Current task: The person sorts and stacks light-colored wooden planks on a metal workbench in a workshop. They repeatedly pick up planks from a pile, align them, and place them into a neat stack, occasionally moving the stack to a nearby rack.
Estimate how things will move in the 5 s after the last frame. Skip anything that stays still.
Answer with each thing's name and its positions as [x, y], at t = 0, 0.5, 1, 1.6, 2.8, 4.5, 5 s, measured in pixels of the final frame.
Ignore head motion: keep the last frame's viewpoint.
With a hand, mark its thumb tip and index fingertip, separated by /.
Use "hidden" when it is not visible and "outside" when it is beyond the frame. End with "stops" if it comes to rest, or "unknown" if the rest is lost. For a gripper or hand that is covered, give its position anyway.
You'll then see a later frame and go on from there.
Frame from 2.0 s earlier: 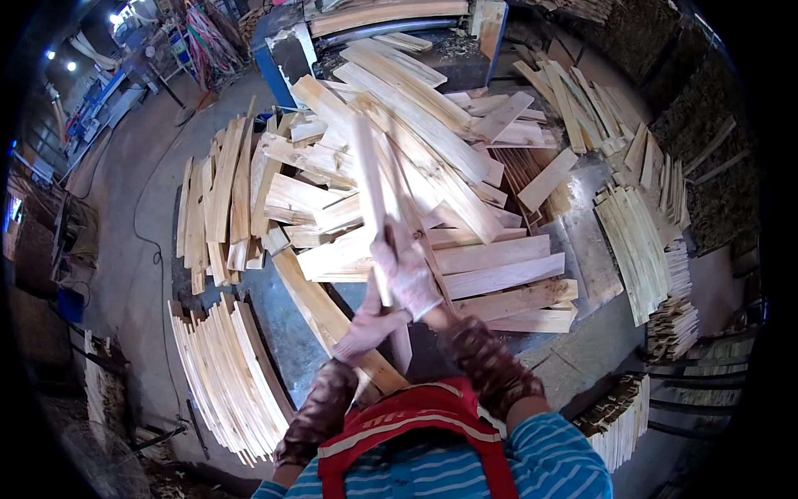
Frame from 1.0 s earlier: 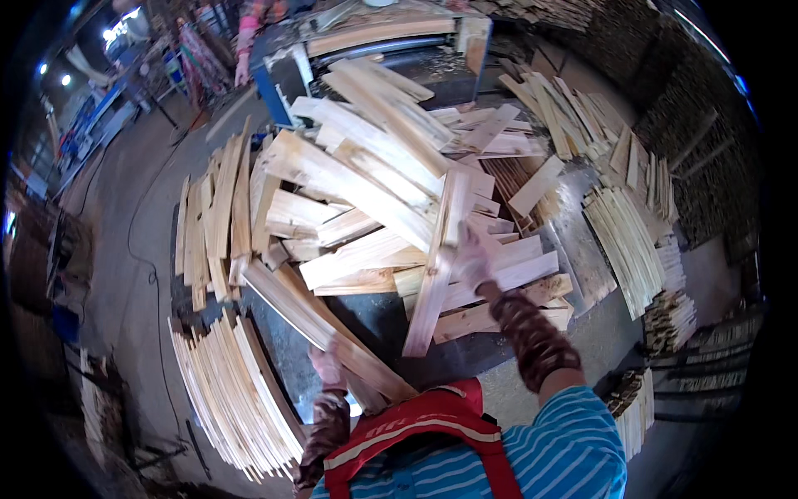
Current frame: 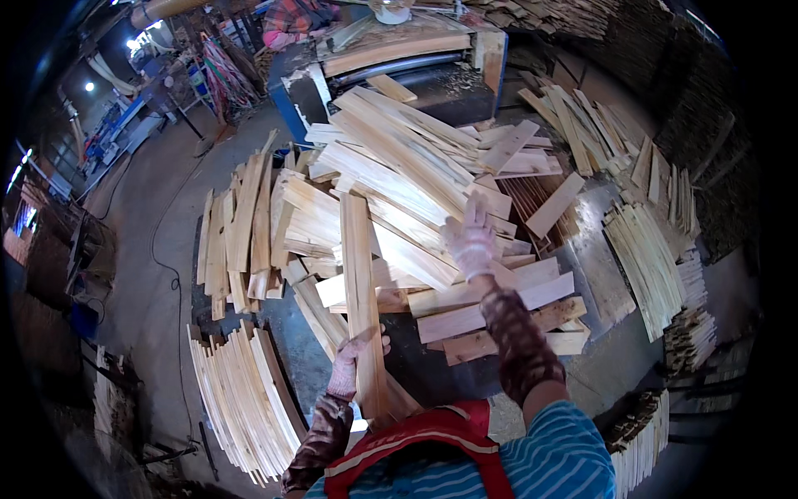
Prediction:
wooden plank with brown streaks: [362, 299] [318, 323] [346, 345] [349, 349] hidden hidden hidden
light tan wooden plank: [405, 160] [414, 224] [407, 250] [287, 364] [274, 388] [274, 388] hidden
golden brown wooden plank: hidden hidden [440, 250] [418, 241] [329, 334] [368, 310] [368, 310]
wide pale wooden plank: [377, 237] [377, 237] [377, 237] [377, 237] [350, 244] [313, 278] [286, 373]
yellowish wooden plank: [391, 87] [391, 87] [391, 87] [391, 87] [391, 87] [391, 87] [377, 120]
left hand: [363, 345]/[375, 328] [342, 360]/[338, 345] [360, 353]/[330, 338] [307, 396]/[296, 390] [361, 364]/[349, 353] [353, 357]/[354, 344] [306, 429]/[289, 422]
right hand: [446, 223]/[475, 196] [468, 312]/[492, 283] [434, 333]/[448, 312] [491, 291]/[503, 259] [433, 289]/[435, 255] [362, 367]/[356, 355] [411, 194]/[425, 172]

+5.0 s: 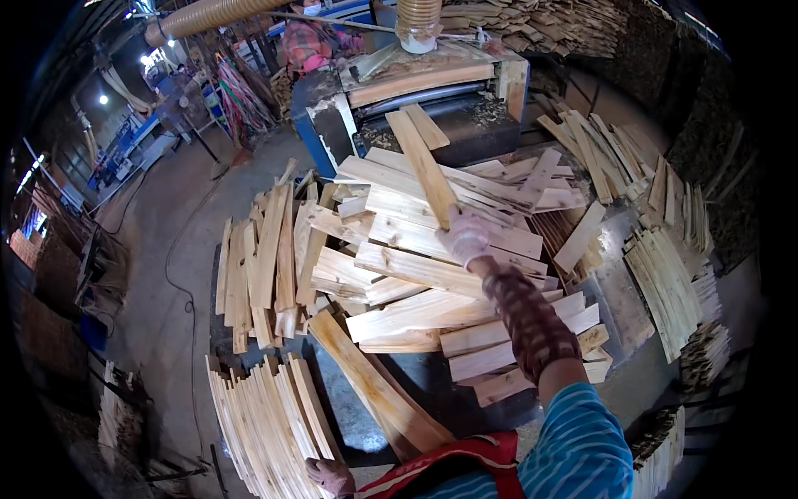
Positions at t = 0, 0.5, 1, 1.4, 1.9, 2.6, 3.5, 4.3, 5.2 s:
yellowish wooden plank: [424, 168] [423, 312] [312, 330] hidden hidden hidden hidden hidden hidden
knotty pale wooden plank: [430, 272] [430, 272] [458, 273] [432, 264] [287, 271] hidden hidden hidden hidden
knotty whitish wooden plank: [446, 246] [446, 246] [446, 246] [446, 246] [459, 250] [384, 317] [367, 382] hidden hidden
pale wooden plank: [430, 215] [430, 215] [430, 215] [430, 215] [430, 215] [430, 215] [393, 340] [378, 374] [358, 374]
tan wooden plank: [426, 126] [426, 126] [426, 126] [426, 126] [426, 126] [426, 126] [426, 126] [426, 126] [371, 295]
left hand: [329, 461]/[312, 455] [325, 443]/[302, 433] [275, 326]/[284, 323] [370, 318]/[378, 310] [274, 287]/[270, 281] [390, 348]/[401, 349] [387, 399]/[386, 406] [411, 397]/[406, 384] [413, 350]/[414, 336]
right hand: [443, 233]/[456, 210] [459, 398]/[475, 363] [473, 304]/[479, 279] [467, 314]/[471, 304] [517, 272]/[527, 248] [461, 265]/[474, 242] [461, 396]/[476, 382] [457, 199]/[479, 174] [482, 236]/[490, 210]

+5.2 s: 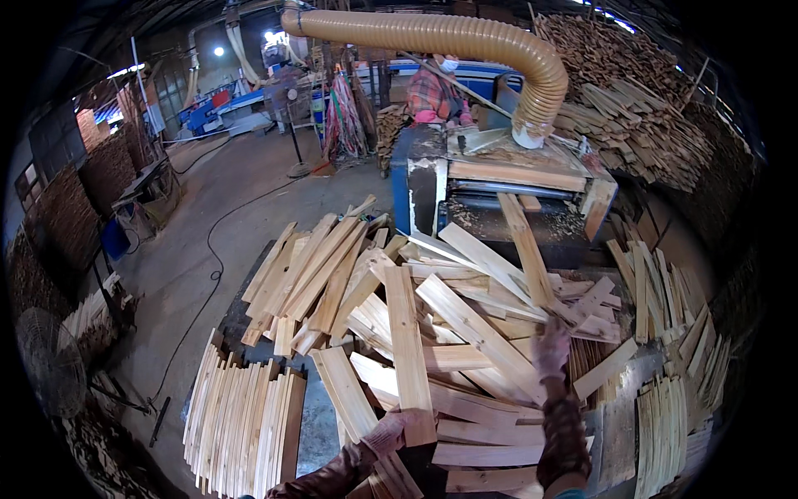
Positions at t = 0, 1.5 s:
tan wooden plank: [409, 352] [391, 395]
pale plank with split end: [493, 266] [473, 374]
left hand: [421, 417]/[428, 405] [387, 440]/[399, 436]
right hand: [531, 341]/[548, 320] [461, 428]/[453, 426]

